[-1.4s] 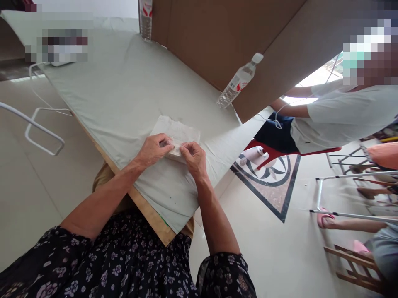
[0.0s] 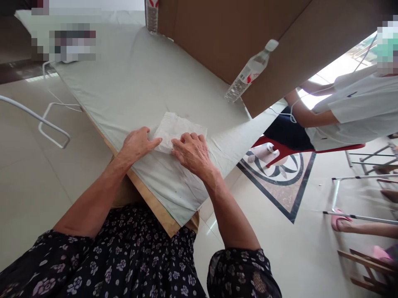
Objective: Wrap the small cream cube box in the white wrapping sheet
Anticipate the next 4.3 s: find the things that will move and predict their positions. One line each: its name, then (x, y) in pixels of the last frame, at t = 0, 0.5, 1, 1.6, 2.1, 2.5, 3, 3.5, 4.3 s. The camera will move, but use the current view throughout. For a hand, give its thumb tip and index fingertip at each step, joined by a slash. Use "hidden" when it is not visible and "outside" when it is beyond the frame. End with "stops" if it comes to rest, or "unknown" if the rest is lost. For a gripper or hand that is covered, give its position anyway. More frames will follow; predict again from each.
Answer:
white wrapping sheet: (178, 133) (184, 131) (190, 134) (191, 138) (188, 135) (184, 134) (183, 132) (184, 132) (180, 150)
left hand: (159, 140)/(149, 133) (165, 140)/(161, 141) (174, 147)/(179, 150) (179, 150)/(182, 145) (181, 149)/(181, 145) (180, 149)/(182, 139) (180, 149)/(182, 139) (181, 150)/(184, 144) (180, 151)/(179, 142)
right hand: (173, 150)/(174, 146) (173, 149)/(173, 146) (177, 152)/(178, 133) (195, 148)/(208, 140) (188, 143)/(200, 128) (184, 145)/(186, 132) (189, 151)/(187, 133) (180, 131)/(186, 131) (179, 158)/(177, 146)

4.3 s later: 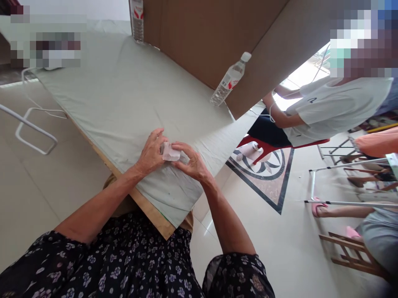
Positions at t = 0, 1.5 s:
left hand: (172, 153)/(170, 144) (172, 152)/(172, 135)
right hand: (171, 160)/(168, 148) (170, 156)/(176, 139)

